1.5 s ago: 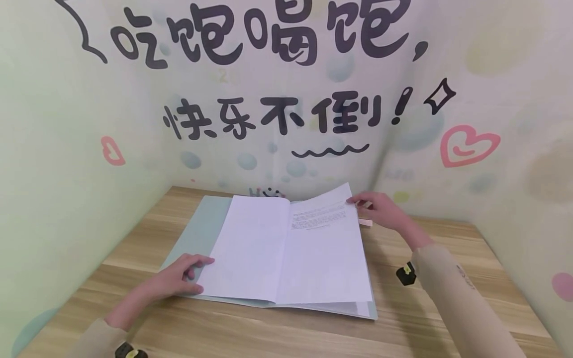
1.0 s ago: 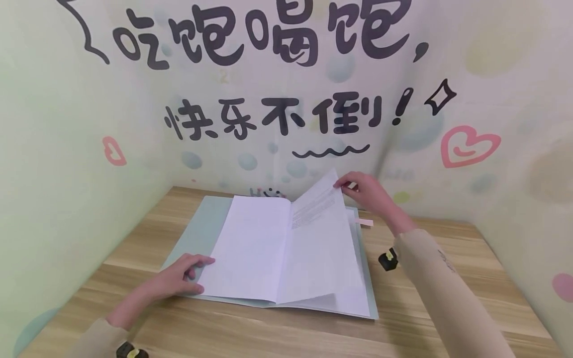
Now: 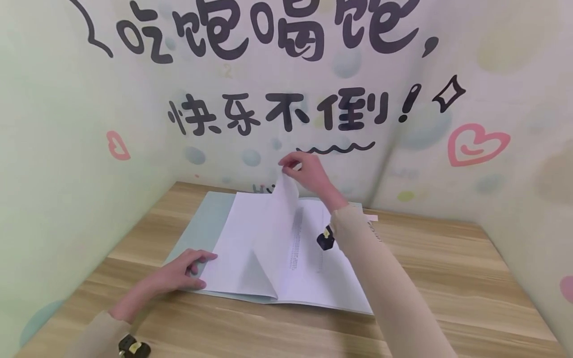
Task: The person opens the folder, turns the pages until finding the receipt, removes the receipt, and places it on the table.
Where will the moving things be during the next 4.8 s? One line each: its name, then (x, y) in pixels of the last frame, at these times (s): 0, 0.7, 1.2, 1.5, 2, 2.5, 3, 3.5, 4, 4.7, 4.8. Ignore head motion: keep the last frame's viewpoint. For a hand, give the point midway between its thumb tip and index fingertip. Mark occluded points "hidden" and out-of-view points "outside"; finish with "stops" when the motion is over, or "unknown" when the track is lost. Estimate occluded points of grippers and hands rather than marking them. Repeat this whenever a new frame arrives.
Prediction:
white page with a printed paragraph: (276, 234) (250, 242) (246, 245) (247, 248) (246, 249) (244, 250) (244, 249) (244, 249) (250, 245) stops
right hand: (281, 166) (244, 187) (236, 204) (237, 211) (237, 218) (236, 230) (236, 230) (236, 229) (239, 222) (283, 198) (291, 198)

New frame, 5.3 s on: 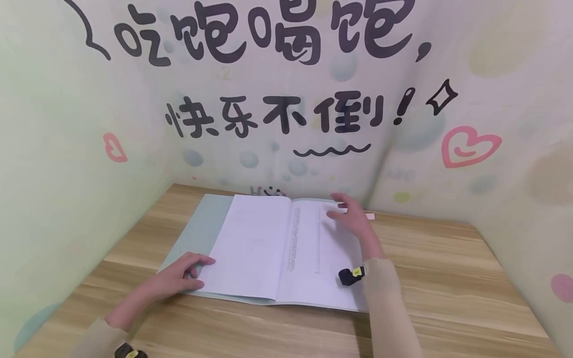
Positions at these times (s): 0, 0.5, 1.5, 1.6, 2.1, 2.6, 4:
right hand: (328, 203) (347, 215) (347, 230) (347, 230) (346, 229) (349, 223) (347, 198)

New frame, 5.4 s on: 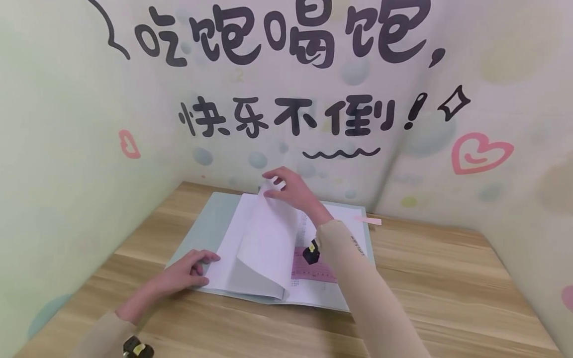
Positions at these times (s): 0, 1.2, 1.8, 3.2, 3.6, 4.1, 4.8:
white page with sideways text: (270, 241) (252, 245) (251, 249) (255, 245) stops
right hand: (264, 185) (242, 215) (242, 222) (243, 227) (260, 214) (297, 219) (342, 251)

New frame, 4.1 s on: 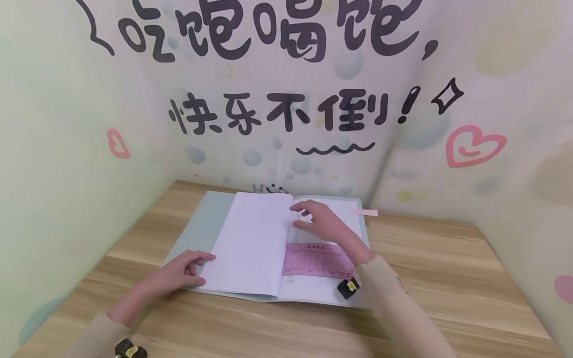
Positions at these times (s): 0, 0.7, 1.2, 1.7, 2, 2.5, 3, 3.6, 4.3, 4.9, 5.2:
pink paper receipt: (318, 261) (318, 261) (318, 261) (323, 265) (324, 266) (324, 266) (327, 265) (348, 256) (384, 251) (406, 256) (409, 259)
right hand: (291, 217) (337, 248) (347, 263) (346, 266) (345, 268) (346, 264) (350, 260) (367, 255) (404, 251) (420, 258) (425, 262)

